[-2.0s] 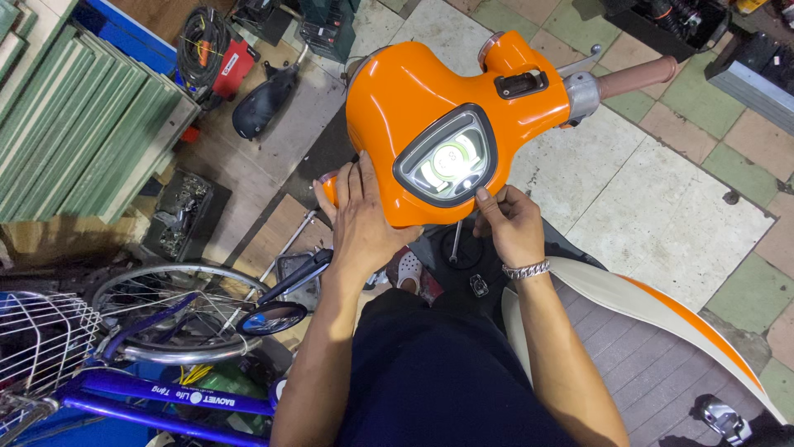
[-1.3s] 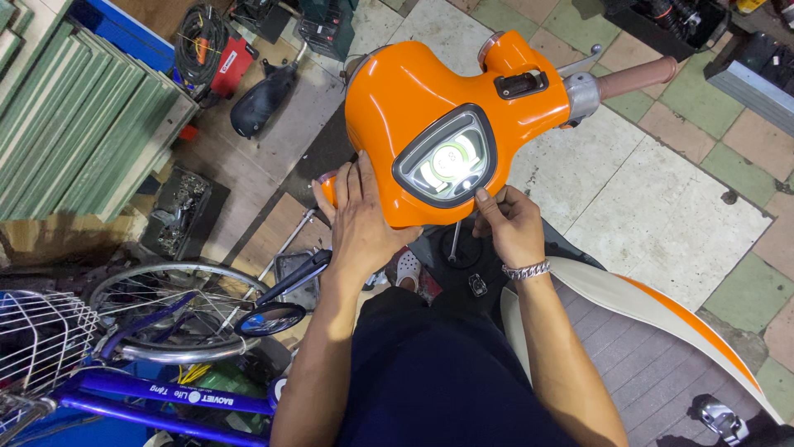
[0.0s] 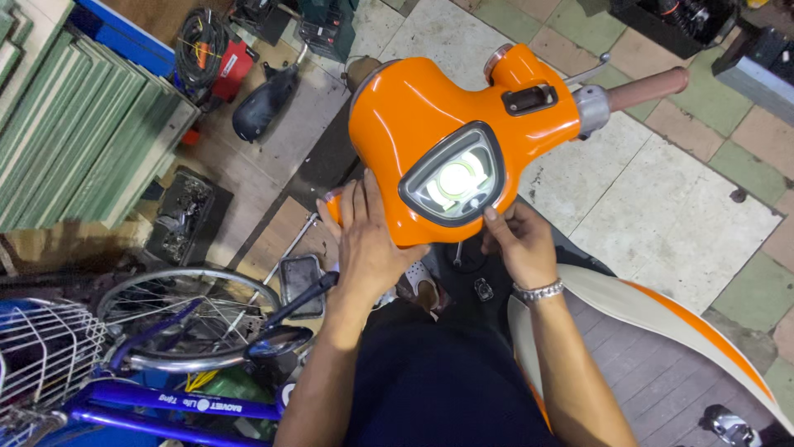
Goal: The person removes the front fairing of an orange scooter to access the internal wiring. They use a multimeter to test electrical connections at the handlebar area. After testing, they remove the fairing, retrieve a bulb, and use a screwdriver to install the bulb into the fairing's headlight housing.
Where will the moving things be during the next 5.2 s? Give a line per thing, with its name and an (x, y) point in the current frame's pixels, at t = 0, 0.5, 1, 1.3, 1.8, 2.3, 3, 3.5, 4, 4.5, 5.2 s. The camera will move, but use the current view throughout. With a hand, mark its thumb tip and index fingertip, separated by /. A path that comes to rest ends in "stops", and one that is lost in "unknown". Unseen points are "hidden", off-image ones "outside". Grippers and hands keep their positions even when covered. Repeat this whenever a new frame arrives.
orange handlebar fairing with speedometer: (447, 147) (439, 147) (445, 142) (446, 143) (444, 142) (444, 142) (444, 142) (444, 141) (449, 144) (548, 242) (548, 289)
left hand: (425, 249)/(370, 173) (425, 249)/(365, 170) (432, 246)/(369, 168) (437, 252)/(369, 170) (436, 247)/(369, 168) (432, 249)/(369, 169) (437, 250)/(369, 170) (433, 250)/(369, 170) (436, 250)/(374, 166) (452, 295)/(421, 261) (479, 293)/(469, 278)
right hand: (489, 211)/(492, 224) (489, 213)/(491, 222) (490, 214)/(494, 224) (490, 214)/(497, 226) (489, 214)/(499, 227) (490, 214)/(497, 227) (490, 214)/(495, 226) (490, 214)/(495, 224) (493, 218)/(494, 225) (539, 213)/(503, 207) (552, 256)/(520, 249)

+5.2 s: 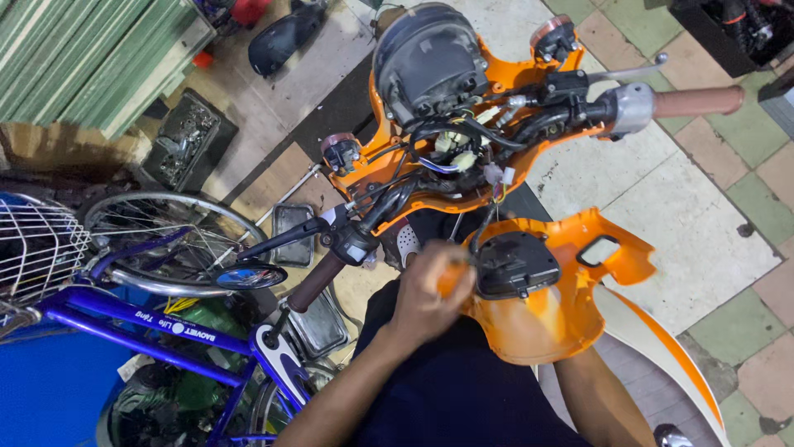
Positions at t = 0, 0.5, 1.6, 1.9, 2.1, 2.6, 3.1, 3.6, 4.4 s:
orange handlebar fairing with speedometer: (540, 283) (495, 246) (516, 272) (513, 281) (510, 283) (508, 277) (499, 250) (483, 245) (502, 234)
left hand: (470, 273)/(463, 257) (508, 239)/(511, 229) (487, 241)/(485, 206) (468, 233)/(459, 229) (459, 236)/(455, 231) (460, 232)/(454, 227) (475, 256)/(470, 239) (449, 138)/(452, 134) (471, 166)/(474, 160)
right hand: (551, 251)/(520, 239) (553, 254)/(531, 246) (529, 272)/(525, 267) (569, 260)/(555, 255) (572, 259)/(557, 256) (568, 261)/(556, 259) (490, 199)/(511, 181) (491, 187)/(490, 161) (493, 170)/(494, 149)

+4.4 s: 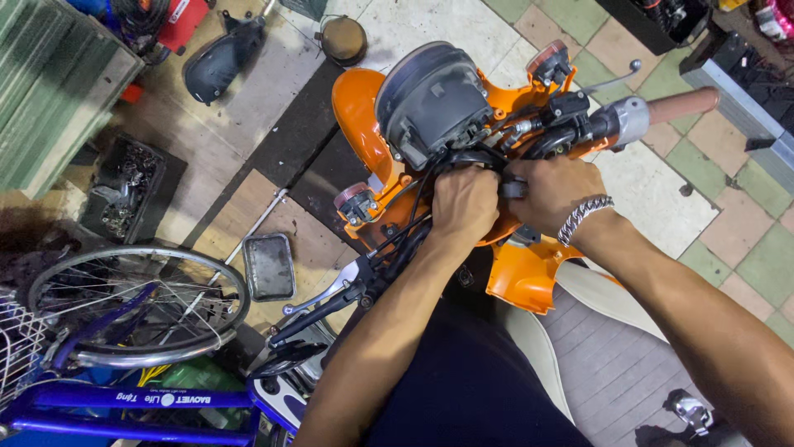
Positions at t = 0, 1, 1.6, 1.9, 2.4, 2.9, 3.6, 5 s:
orange handlebar fairing with speedometer: (531, 258) (534, 246) (607, 280) (619, 349) (634, 376) (623, 367) stops
left hand: (489, 195)/(491, 188) (491, 188)/(493, 184) (560, 309)/(530, 252) (565, 351)/(568, 336) (584, 372)/(569, 338) (581, 341)/(579, 328) outside outside
right hand: (517, 200)/(512, 178) (540, 228)/(561, 196) (694, 300)/(709, 312) (726, 402)/(731, 410) (678, 446)/outside outside outside outside

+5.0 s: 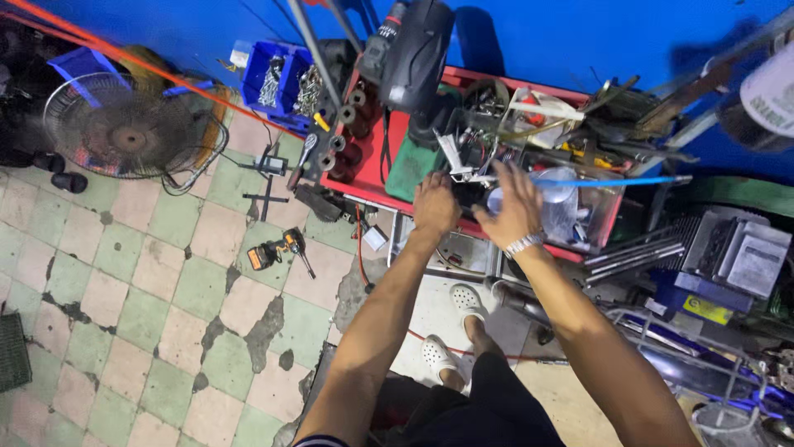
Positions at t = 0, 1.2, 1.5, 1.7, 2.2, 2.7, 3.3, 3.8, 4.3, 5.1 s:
green digital multimeter: hidden (461, 146) (409, 251) (361, 313) outside outside outside outside outside outside
red and black multimeter probes: hidden hidden (405, 250) (357, 314) outside outside outside outside outside outside
left hand: (452, 198)/(446, 177) (445, 151)/(424, 127) (361, 260)/(360, 233) (393, 399)/(402, 353) outside outside outside outside outside outside
right hand: (473, 209)/(493, 160) (512, 155)/(520, 131) (422, 256)/(411, 240) (373, 335)/(360, 313) outside outside outside outside outside outside

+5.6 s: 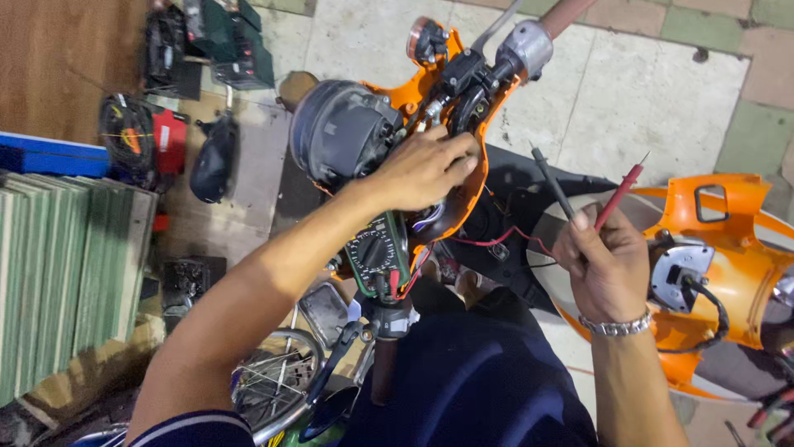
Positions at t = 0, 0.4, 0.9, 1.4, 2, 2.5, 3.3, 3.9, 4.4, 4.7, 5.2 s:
red and black multimeter probes: (588, 205) (543, 210) (542, 208) (536, 207) (531, 205) (532, 206) (510, 203) (495, 195) (489, 184) (494, 187) (471, 179)
white wiring harness connector: (460, 179) (459, 175) (455, 174) (438, 180) (438, 172) (432, 184) (453, 170) (455, 169) (451, 170) (455, 171) (448, 169)
left hand: (471, 165)/(468, 157) (434, 165)/(429, 161) (454, 185)/(446, 169) (443, 187)/(444, 166) (431, 177)/(451, 160) (434, 185)/(423, 172) (448, 180)/(460, 159) (465, 192)/(463, 161) (464, 193)/(462, 170) (460, 192)/(462, 170) (466, 189)/(463, 168)
right hand: (579, 216)/(578, 225) (537, 213)/(528, 202) (536, 217)/(527, 198) (529, 214)/(518, 195) (530, 216)/(516, 200) (524, 217)/(511, 202) (503, 204)/(512, 196) (483, 199)/(490, 197) (495, 191)/(479, 212) (503, 190)/(497, 182) (477, 179)/(476, 170)

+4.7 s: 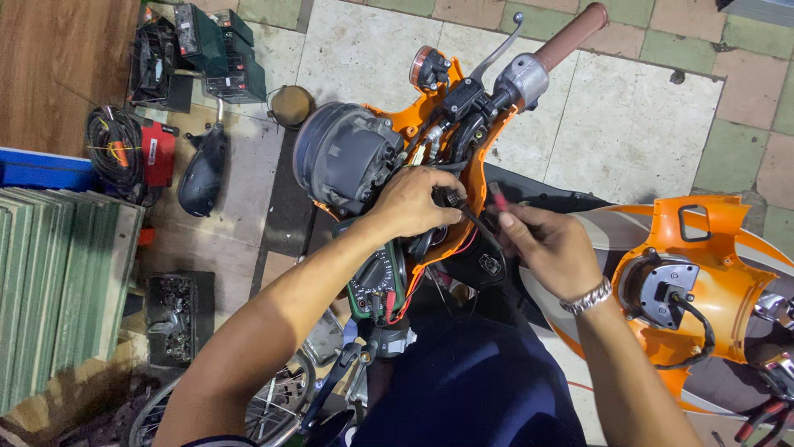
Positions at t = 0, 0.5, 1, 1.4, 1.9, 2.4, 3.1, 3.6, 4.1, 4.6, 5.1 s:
red and black multimeter probes: (490, 216) (468, 209) (463, 203) (461, 194) (467, 198) (464, 199) (468, 197) (465, 197) (488, 203) (522, 212) (517, 224)
left hand: (457, 220)/(458, 198) (463, 218)/(459, 197) (460, 218)/(459, 195) (444, 177)/(443, 191) (441, 188)/(462, 187) (436, 195)/(463, 192) (431, 196)/(463, 191) (432, 196)/(463, 193) (445, 191)/(463, 191) (462, 193)/(457, 185) (378, 254)/(368, 236)
right hand: (500, 220)/(493, 211) (475, 210)/(473, 201) (471, 208)/(467, 197) (470, 204)/(468, 194) (473, 210)/(474, 194) (474, 212)/(470, 193) (475, 205)/(474, 197) (471, 203)/(476, 198) (483, 211)/(480, 201) (514, 219)/(518, 207) (511, 229)/(516, 217)

